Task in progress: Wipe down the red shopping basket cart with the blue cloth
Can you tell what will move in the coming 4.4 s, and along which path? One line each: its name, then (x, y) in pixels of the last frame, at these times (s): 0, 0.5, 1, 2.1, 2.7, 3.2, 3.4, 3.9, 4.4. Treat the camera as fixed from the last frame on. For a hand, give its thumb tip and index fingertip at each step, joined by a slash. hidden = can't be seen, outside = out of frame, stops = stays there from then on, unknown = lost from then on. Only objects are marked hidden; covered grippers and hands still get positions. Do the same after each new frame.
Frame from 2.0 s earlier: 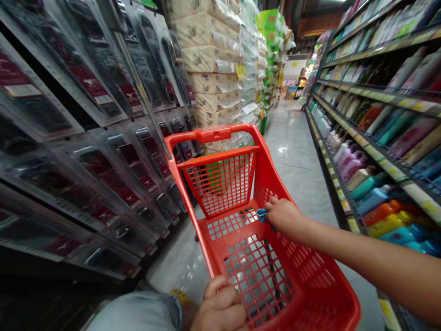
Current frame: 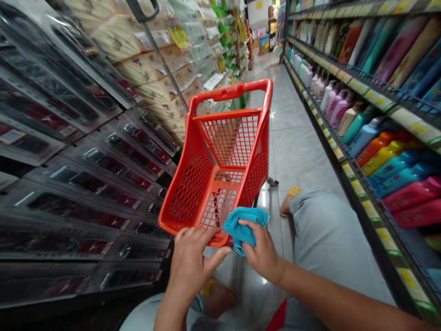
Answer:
red shopping basket cart: (220, 170) (211, 166) (214, 157) (217, 154) (218, 155) (219, 153) (219, 157) (218, 152) (222, 147)
blue cloth: (244, 225) (225, 202) (235, 181) (231, 217) (224, 212) (233, 197) (232, 191) (240, 161) (238, 167)
left hand: (229, 247)/(219, 233) (212, 210)/(213, 215) (212, 203)/(212, 215) (210, 201)/(210, 216) (212, 201)/(210, 218) (212, 202)/(207, 220) (215, 193)/(207, 214) (233, 147)/(230, 160) (233, 148)/(228, 160)
right hand: (248, 229)/(241, 212) (227, 212)/(222, 199) (235, 191)/(232, 180) (233, 223)/(230, 213) (230, 213)/(227, 202) (234, 208)/(231, 198) (237, 184)/(235, 173) (241, 168)/(239, 160) (238, 174)/(237, 166)

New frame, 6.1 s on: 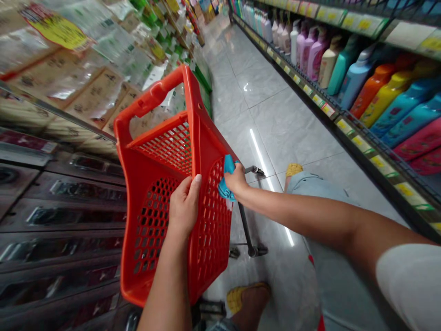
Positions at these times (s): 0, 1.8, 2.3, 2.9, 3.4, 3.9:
red shopping basket cart: (176, 184) (180, 197) (173, 196) (172, 207) (181, 213) (169, 229)
blue cloth: (227, 177) (236, 150) (235, 150) (235, 151) (258, 138) (224, 166)
left hand: (199, 177)/(197, 192) (204, 205)/(198, 224) (202, 157)/(197, 176) (205, 168)/(196, 188) (216, 187)/(205, 207) (189, 214)/(189, 229)
right hand: (223, 169)/(224, 161) (236, 147)/(236, 136) unknown

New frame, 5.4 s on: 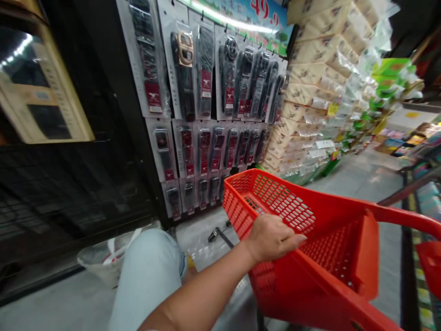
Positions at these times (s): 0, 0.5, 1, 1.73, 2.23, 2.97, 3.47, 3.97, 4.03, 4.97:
red shopping basket cart: (307, 248) (303, 234) (308, 206) (302, 206) (297, 202) (297, 191) (294, 194) (293, 199) (291, 200) (291, 195)
blue cloth: hidden hidden hidden (413, 276) (397, 261) (287, 225) (316, 232) (342, 247) (369, 239) (339, 229)
left hand: (311, 248)/(286, 249) (333, 264)/(316, 265) (297, 226)/(304, 232) (272, 218)/(277, 234) (252, 203)/(253, 226) (256, 201)/(260, 231) (247, 194)/(250, 221) (235, 168)/(242, 191) (237, 166)/(243, 187) (288, 200)/(290, 202)

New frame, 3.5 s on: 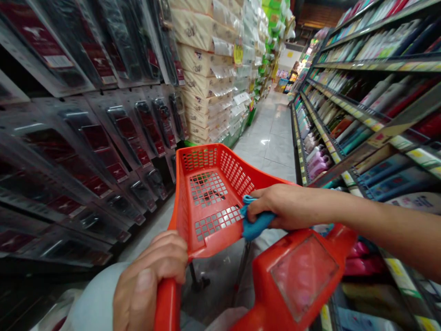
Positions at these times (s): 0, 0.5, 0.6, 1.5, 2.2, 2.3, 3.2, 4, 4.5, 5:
red shopping basket cart: (224, 207) (226, 204) (225, 205) (221, 214) (241, 214) (241, 211) (224, 209) (226, 203) (225, 205) (237, 203)
blue cloth: (255, 221) (280, 264) (293, 228) (271, 226) (253, 208) (245, 217) (228, 226) (209, 242) (205, 260) (237, 216)
left hand: (153, 271)/(180, 288) (122, 215)/(158, 236) (127, 208)/(157, 228) (218, 228)/(223, 217) (227, 243)/(209, 267) (214, 244)/(198, 271) (140, 248)/(146, 256) (121, 242)/(137, 235) (124, 242)/(135, 240) (230, 221)/(230, 209)
right hand: (268, 225)/(257, 229) (308, 264)/(283, 267) (308, 242)/(284, 239) (271, 239)/(259, 223) (253, 214)/(254, 199) (246, 220)/(247, 201) (228, 232)/(228, 222) (210, 260)/(208, 246) (208, 271)/(205, 258) (236, 216)/(238, 208)

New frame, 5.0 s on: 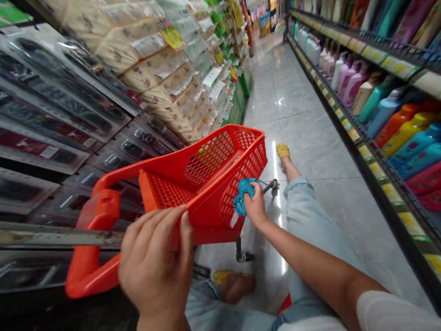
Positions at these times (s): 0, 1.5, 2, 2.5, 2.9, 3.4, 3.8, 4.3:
red shopping basket cart: (196, 193) (200, 183) (204, 179) (203, 180) (207, 187) (212, 195) (209, 197) (211, 187)
blue cloth: (244, 195) (253, 168) (247, 188) (238, 234) (261, 177) (269, 169) (292, 167) (308, 168)
left hand: (191, 214)/(190, 202) (205, 190)/(199, 192) (206, 188)/(199, 190) (206, 190)/(199, 192) (214, 206)/(208, 201) (221, 215)/(216, 210) (221, 218)/(216, 213) (197, 211)/(198, 210)
right hand: (243, 196)/(242, 187) (251, 178)/(251, 167) (246, 200)/(244, 189) (243, 227)/(243, 213) (260, 181)/(262, 172) (268, 174)/(270, 164) (293, 161)/(297, 157) (306, 159)/(310, 156)

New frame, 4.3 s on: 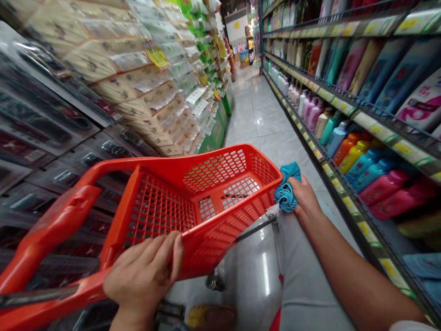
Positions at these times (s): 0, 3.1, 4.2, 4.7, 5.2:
red shopping basket cart: (193, 210) hidden (167, 230) (165, 232) (163, 234)
blue cloth: (287, 188) (229, 216) (205, 184) (198, 193) (218, 199)
right hand: (285, 179)/(288, 176) (238, 219)/(234, 217) (211, 195)/(214, 194) (205, 203)/(207, 203) (223, 208)/(226, 208)

